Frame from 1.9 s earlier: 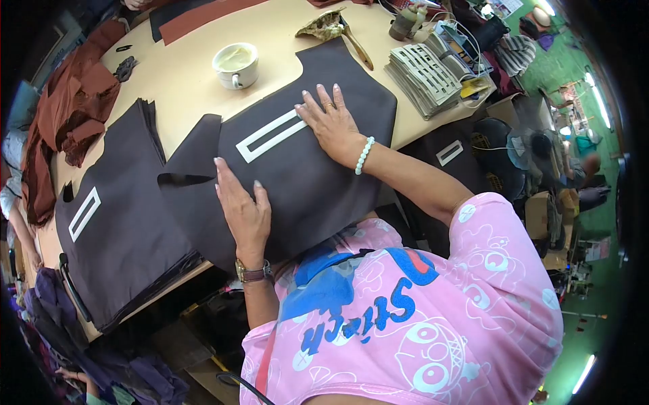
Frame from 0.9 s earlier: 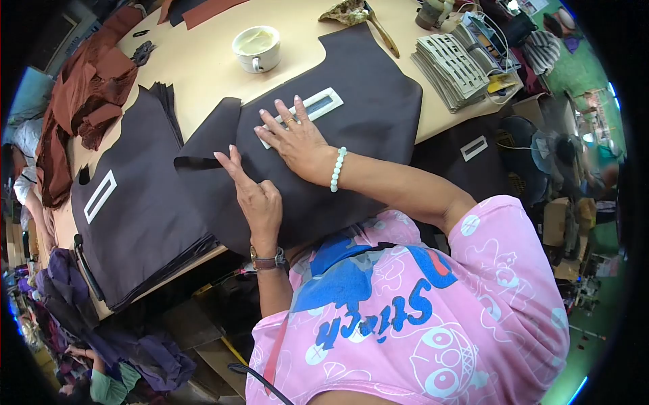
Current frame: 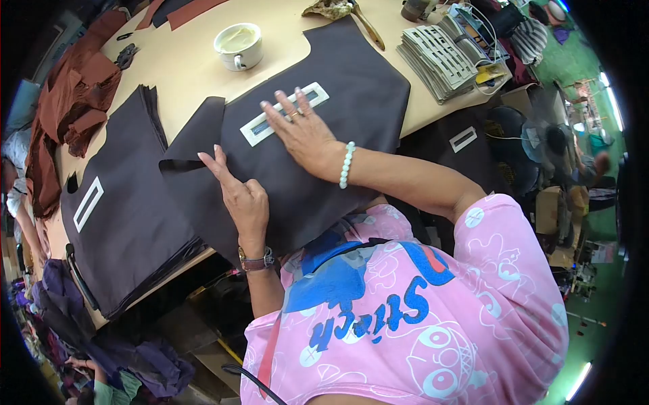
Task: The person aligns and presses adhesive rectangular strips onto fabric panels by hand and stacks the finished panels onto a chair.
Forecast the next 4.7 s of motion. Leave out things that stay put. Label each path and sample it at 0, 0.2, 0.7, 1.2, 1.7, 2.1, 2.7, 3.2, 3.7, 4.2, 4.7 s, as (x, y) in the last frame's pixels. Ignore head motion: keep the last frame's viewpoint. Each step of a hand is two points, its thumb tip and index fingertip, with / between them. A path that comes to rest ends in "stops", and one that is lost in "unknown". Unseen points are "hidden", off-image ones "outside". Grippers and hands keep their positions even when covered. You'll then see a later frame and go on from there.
dark fabric panel with white rectangular strip: (302, 144) (305, 143) (315, 137) (359, 143) (475, 221) (499, 223) (491, 181) (484, 174) stops
dark fabric panel with white rectangular strip: (124, 211) (124, 211) (124, 211) (124, 211) (124, 211) (124, 211) (124, 211) (124, 211) (124, 211) (119, 212) (176, 184)
left hand: (244, 183)/(198, 151) (244, 182)/(199, 151) (187, 173)/(182, 168) (185, 172)/(174, 143) (435, 198)/(454, 182) (455, 210)/(475, 193) (434, 191)/(436, 165) (425, 190)/(419, 163) (305, 143)/(296, 113) (154, 195)/(143, 182) (262, 168)/(253, 148)
right hand: (286, 139)/(271, 115) (266, 154)/(248, 135) (368, 63)/(372, 39) (395, 69)/(414, 47) (510, 225)/(521, 215) (532, 209)/(542, 197) (500, 146)/(509, 135) (494, 142)/(510, 135) (431, 88)/(455, 69) (228, 152)/(212, 115) (240, 95)/(246, 59)

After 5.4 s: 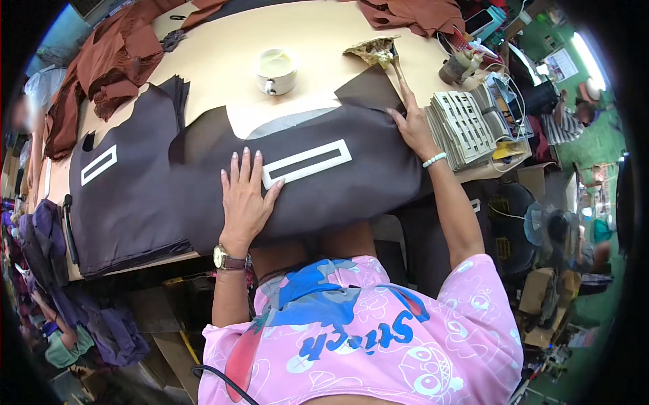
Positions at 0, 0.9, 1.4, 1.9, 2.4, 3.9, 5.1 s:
dark fabric panel with white rectangular strip: (309, 182) (300, 174) (301, 177) (306, 175) (306, 176) (300, 176) (336, 191)
left hand: (278, 182)/(256, 153) (274, 182)/(254, 157) (267, 175)/(252, 151) (269, 174)/(256, 156) (268, 174)/(257, 156) (198, 182)/(173, 170) (182, 173)/(182, 140)
right hand: (390, 110)/(404, 81) (260, 89)/(282, 64) (321, 97)/(295, 92) (358, 161)/(330, 138) (337, 161)/(338, 136) (280, 185)/(255, 172) (417, 130)/(435, 111)

